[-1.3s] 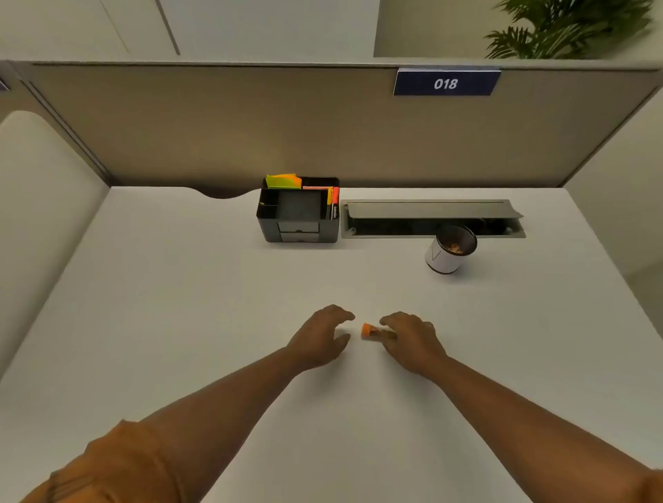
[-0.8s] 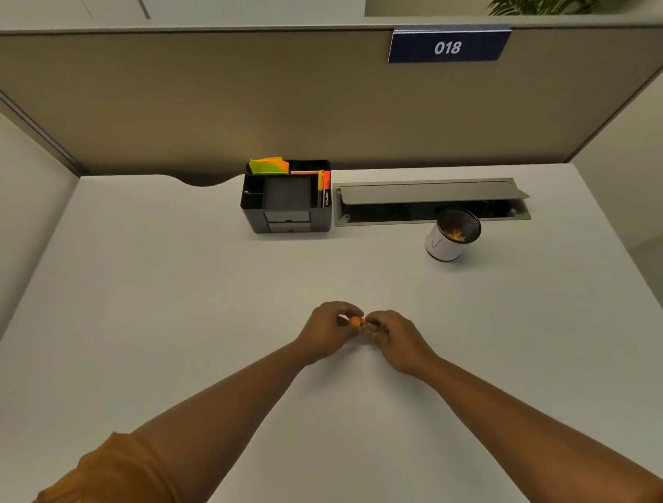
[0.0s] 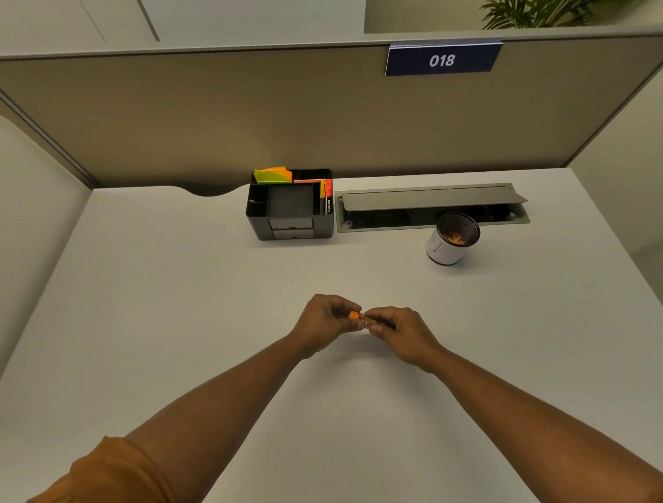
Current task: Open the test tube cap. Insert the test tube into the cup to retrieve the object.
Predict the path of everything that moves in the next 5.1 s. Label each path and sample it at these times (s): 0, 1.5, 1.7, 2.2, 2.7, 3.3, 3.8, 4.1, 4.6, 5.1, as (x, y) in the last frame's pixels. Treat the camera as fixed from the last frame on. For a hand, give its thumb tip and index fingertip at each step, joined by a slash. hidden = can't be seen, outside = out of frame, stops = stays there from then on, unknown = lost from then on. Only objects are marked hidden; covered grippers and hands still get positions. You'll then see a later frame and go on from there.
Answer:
clear test tube: (371, 322) (472, 234) (472, 236) (482, 239) (478, 226) (472, 223) (472, 220) (472, 223) (426, 254) (364, 310)
orange test tube cap: (354, 315) (371, 287) (372, 285) (371, 284) (371, 284) (371, 283) (371, 283) (370, 283) (361, 276) (338, 310)
left hand: (360, 327)/(359, 313) (379, 289)/(374, 286) (380, 287)/(375, 284) (380, 287)/(375, 285) (380, 286)/(374, 284) (379, 286)/(374, 285) (379, 286)/(373, 284) (379, 286)/(373, 284) (371, 281)/(372, 278) (339, 319)/(339, 305)
right hand: (371, 329)/(363, 317) (472, 240)/(480, 230) (474, 240)/(482, 230) (472, 239)/(487, 232) (474, 231)/(485, 221) (469, 224)/(475, 214) (471, 224)/(477, 216) (475, 228)/(493, 212) (433, 263)/(442, 249) (376, 317)/(376, 301)

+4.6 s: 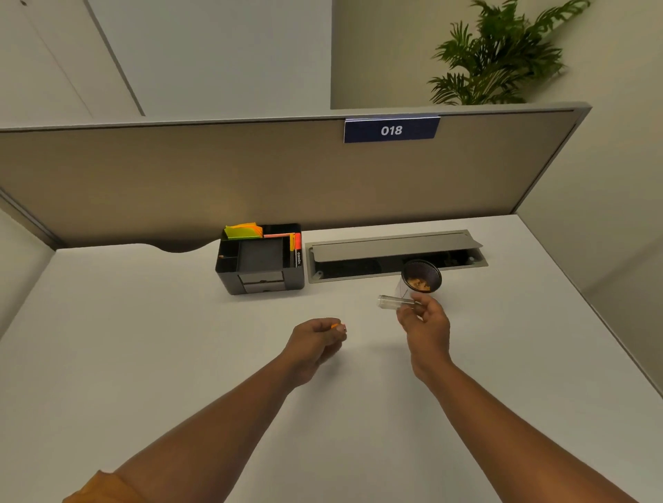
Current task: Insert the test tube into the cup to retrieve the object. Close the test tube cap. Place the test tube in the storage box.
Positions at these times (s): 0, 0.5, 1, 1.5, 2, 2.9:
clear test tube: (397, 303) (339, 361) (334, 375) (332, 377) (328, 380) (272, 261)
orange test tube cap: (337, 327) (313, 362) (310, 377) (309, 377) (311, 368) (255, 260)
left hand: (346, 331)/(347, 328) (314, 372)/(314, 357) (308, 375)/(313, 373) (311, 377)/(314, 370) (313, 370)/(313, 360) (272, 349)/(280, 341)
right hand: (404, 311)/(411, 297) (351, 367)/(350, 351) (345, 388)/(342, 370) (345, 380)/(342, 374) (335, 388)/(338, 380) (279, 262)/(277, 256)

